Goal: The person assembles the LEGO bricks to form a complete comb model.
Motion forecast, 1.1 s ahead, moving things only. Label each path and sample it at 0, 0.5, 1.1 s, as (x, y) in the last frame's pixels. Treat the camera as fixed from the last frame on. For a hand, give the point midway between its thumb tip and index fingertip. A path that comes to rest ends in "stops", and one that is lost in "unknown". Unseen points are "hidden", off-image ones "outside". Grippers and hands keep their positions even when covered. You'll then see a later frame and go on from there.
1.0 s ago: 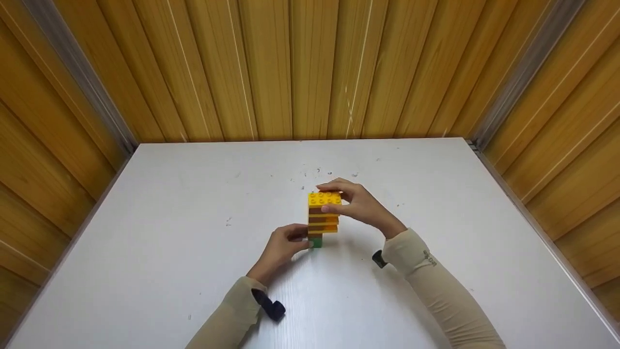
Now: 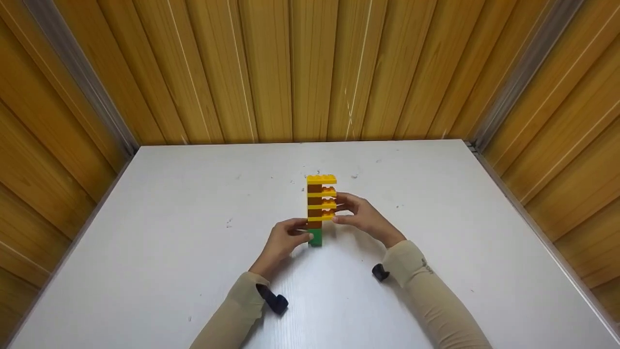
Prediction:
left hand: (316, 231) (314, 222) (313, 217)

